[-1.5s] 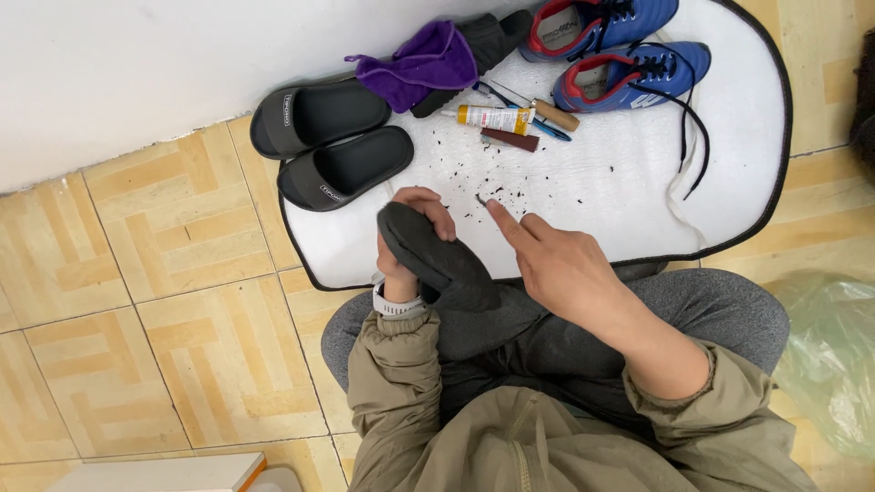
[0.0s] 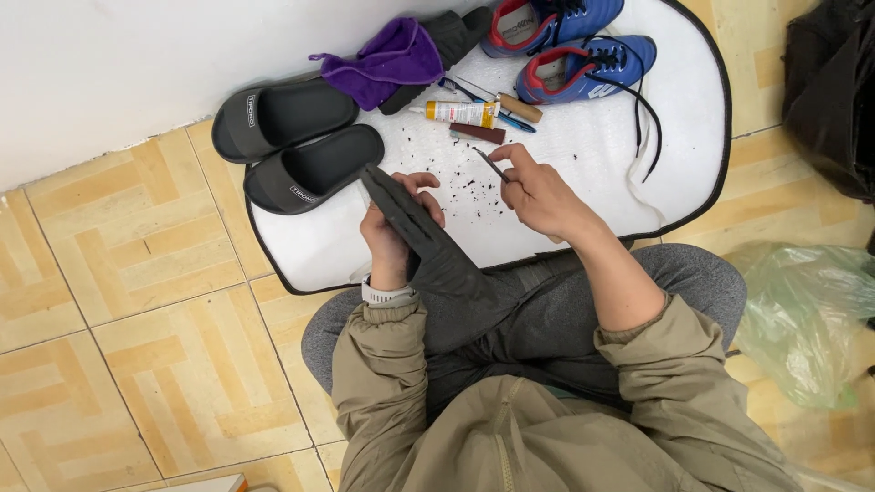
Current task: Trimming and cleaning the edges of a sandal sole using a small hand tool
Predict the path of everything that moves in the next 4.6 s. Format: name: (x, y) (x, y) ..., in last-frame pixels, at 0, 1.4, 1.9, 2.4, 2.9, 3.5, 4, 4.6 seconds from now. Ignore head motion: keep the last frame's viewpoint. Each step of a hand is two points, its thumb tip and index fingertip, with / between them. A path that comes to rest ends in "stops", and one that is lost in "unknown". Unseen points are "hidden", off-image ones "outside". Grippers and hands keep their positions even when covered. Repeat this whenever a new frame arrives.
black rubber sandal: (427, 253) (437, 271) (383, 285) (386, 287) (390, 286) (394, 282) stops
wooden-handled grooving tool: (500, 175) (408, 187) (355, 194) stops
blue and white toothbrush: (495, 111) (495, 111) (497, 137) (584, 151) (584, 187) (506, 230) (482, 230) (531, 187)
left hand: (374, 186)/(410, 195) (406, 211)/(449, 222) (331, 214)/(389, 217) (337, 220)/(397, 227) (338, 218)/(395, 224) (346, 216)/(402, 220) stops
right hand: (519, 182)/(493, 159) (503, 128)/(497, 117) (541, 160)/(546, 151) (600, 177)/(606, 173) (589, 207)/(598, 204) (507, 251)/(516, 246) (486, 254)/(493, 249) (534, 221)/(546, 208)

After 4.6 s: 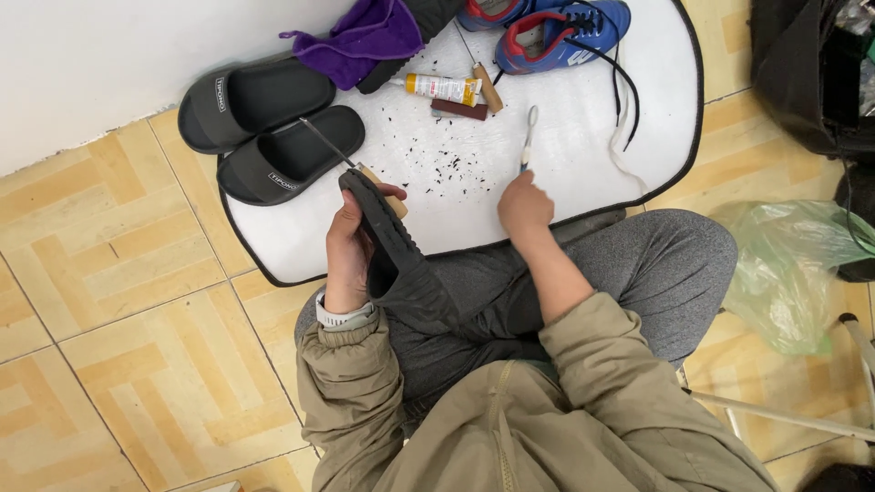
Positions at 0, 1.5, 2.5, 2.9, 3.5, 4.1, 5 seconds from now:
black rubber sandal: (396, 253) (400, 258) (392, 255) (391, 252) (403, 246) (411, 242) (426, 250)
wooden-handled grooving tool: (355, 168) (355, 169) (344, 168) (343, 166) (346, 157) (356, 150) (465, 128)
blue and white toothbrush: (526, 153) (508, 169) (506, 167) (483, 167) (468, 158) stops
wooden-handled awl: (484, 81) (484, 81) (484, 81) (484, 81) (484, 81) (479, 77) (509, 97)
left hand: (340, 186)/(399, 190) (339, 191)/(399, 193) (331, 191)/(390, 191) (330, 188)/(388, 188) (333, 176)/(396, 177) (350, 173)/(407, 174) (381, 177)/(438, 190)
right hand: (520, 195)/(529, 182) (531, 198)/(531, 183) (539, 161)/(528, 152) (517, 160)/(503, 154) (498, 159)/(496, 148) (478, 99)/(493, 87) (463, 135)/(445, 134)

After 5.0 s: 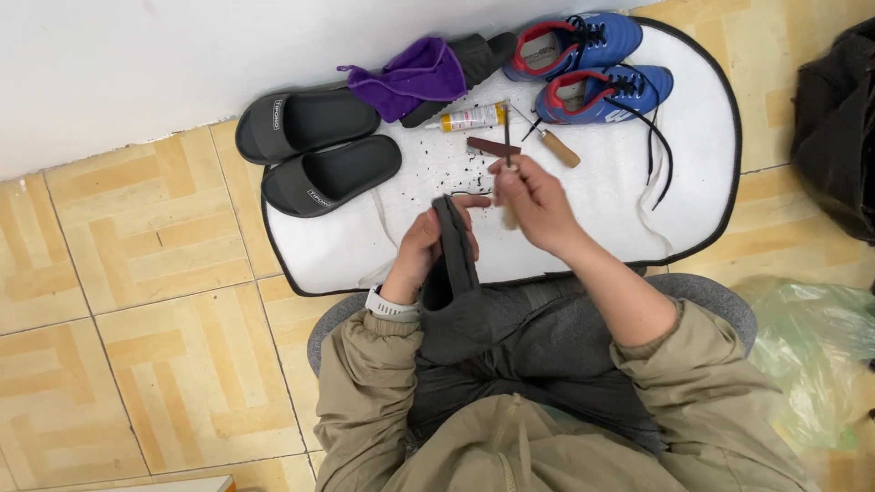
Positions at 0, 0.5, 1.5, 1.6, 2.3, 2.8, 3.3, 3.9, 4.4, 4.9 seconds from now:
black rubber sandal: (455, 273) (441, 230) (441, 227) (443, 227) (454, 222) (460, 224) (461, 240) stops
wooden-handled grooving tool: (509, 167) (501, 233) (488, 257) (485, 247) (490, 232) (502, 228) (498, 224) (489, 238) (484, 247) (485, 247)
left hand: (424, 201)/(475, 219) (392, 175)/(432, 182) (396, 183)/(434, 185) (399, 184)/(437, 187) (416, 189)/(433, 176) (426, 186)/(453, 183) (411, 207)/(444, 203) (400, 201)/(438, 200) (413, 212)/(447, 209) (409, 214)/(445, 210)
right hand: (505, 173)/(489, 170) (499, 239)/(503, 222) (482, 262)/(494, 248) (484, 260)/(491, 243) (498, 247)/(497, 234) (466, 255)/(487, 215) (506, 224)/(501, 227) (503, 244)/(507, 253) (491, 248)/(495, 255) (494, 248)/(496, 254)

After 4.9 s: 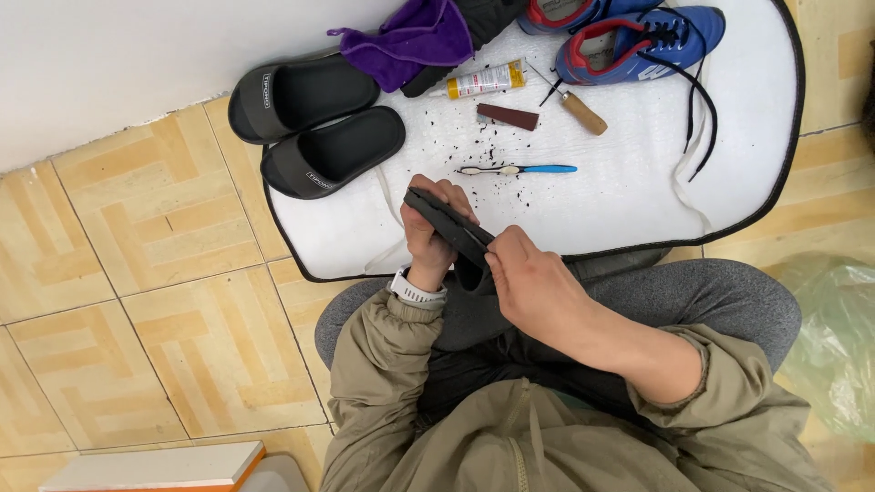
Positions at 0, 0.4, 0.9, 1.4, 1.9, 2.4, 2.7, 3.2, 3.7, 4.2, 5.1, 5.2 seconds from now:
black rubber sandal: (455, 234) (460, 235) (459, 235) (461, 239) (470, 240) (470, 241) (474, 241) (468, 243) (449, 230) (464, 243) (482, 225) (481, 225)
wooden-handled grooving tool: (484, 247) (485, 239) (488, 242) (484, 244) (493, 239) (493, 243) (495, 240) (490, 244) (489, 251) (492, 229) (517, 207) (515, 217)
left hand: (400, 212)/(441, 203) (409, 214)/(448, 205) (406, 201)/(448, 204) (414, 212)/(454, 210) (424, 195)/(457, 215) (421, 191)/(452, 214) (426, 195)/(463, 220) (422, 210)/(455, 220) (374, 189)/(422, 198) (409, 190)/(454, 206) (514, 252)/(447, 154) (511, 244)/(448, 152)
right hand: (493, 250)/(497, 254) (492, 242)/(497, 248) (501, 252)/(509, 265) (487, 253)/(495, 260) (511, 248)/(513, 261) (517, 253)/(514, 267) (503, 244)/(513, 263) (494, 249)/(504, 256) (505, 260)/(510, 274) (462, 236)/(483, 237) (499, 206)/(502, 210) (494, 217)/(501, 213)

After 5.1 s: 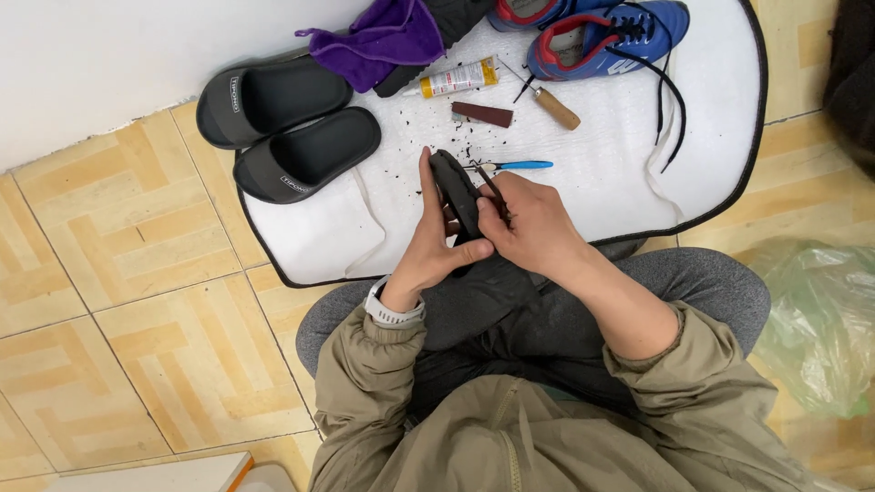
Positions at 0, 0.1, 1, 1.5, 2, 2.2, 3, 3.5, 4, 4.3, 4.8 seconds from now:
wooden-handled grooving tool: (499, 200) (497, 209) (497, 203) (506, 206) (495, 204) (496, 204) (504, 205) (487, 208) (483, 207) (486, 211) (476, 219)
left hand: (497, 244)/(427, 147) (495, 237)/(428, 145) (487, 240)/(455, 163) (473, 230)/(457, 162) (467, 230)/(456, 165) (463, 227)/(457, 163) (467, 232)/(459, 157) (476, 243)/(461, 165) (458, 228)/(460, 167) (427, 208)/(436, 153) (442, 211)/(440, 157)
right hand: (481, 199)/(485, 202) (476, 210)/(484, 206) (478, 205)/(477, 197) (477, 210)/(485, 211) (480, 204)/(481, 209) (476, 207)/(478, 208) (482, 211)/(483, 204) (480, 209)/(477, 201) (474, 214)/(477, 208) (496, 212)/(495, 209) (480, 219)/(488, 226)

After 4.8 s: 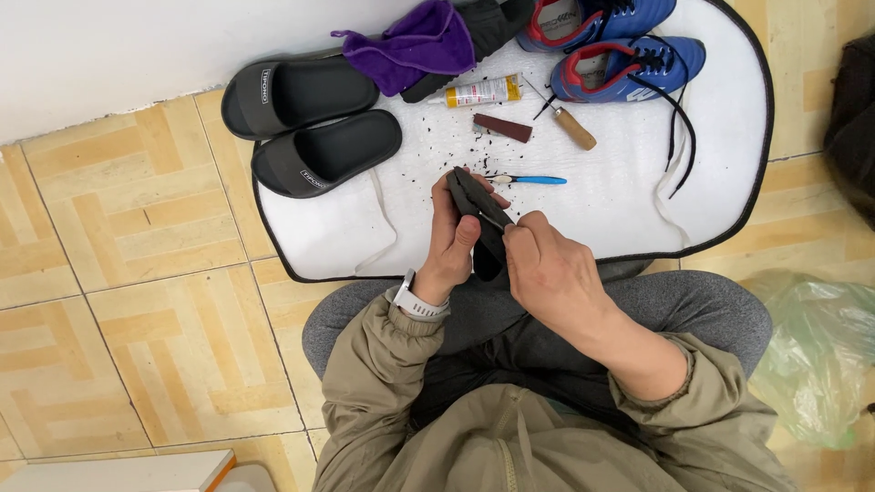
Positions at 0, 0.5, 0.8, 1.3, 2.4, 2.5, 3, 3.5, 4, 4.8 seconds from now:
black rubber sandal: (484, 225) (512, 244) (496, 232) (496, 228) (503, 231) (503, 230) (499, 225) (497, 230) (500, 259) (493, 223)
wooden-handled grooving tool: (502, 227) (526, 218) (512, 232) (513, 226) (520, 225) (520, 224) (521, 229) (516, 232) (509, 232) (513, 219)
left hand: (468, 217)/(467, 166) (485, 225)/(500, 183) (470, 220)/(483, 180) (519, 263)/(484, 171) (527, 263)/(506, 195) (527, 259)/(507, 193) (532, 254)/(498, 194) (524, 262)/(492, 200) (511, 282)/(521, 208) (520, 246)/(488, 195)
right hand: (506, 227)/(512, 234) (536, 222)/(539, 216) (521, 236)/(525, 242) (521, 231)/(525, 230) (520, 228)/(532, 242) (520, 228)/(532, 242) (525, 231)/(534, 238) (522, 232)/(523, 241) (516, 238)/(517, 242) (523, 224)/(528, 235)

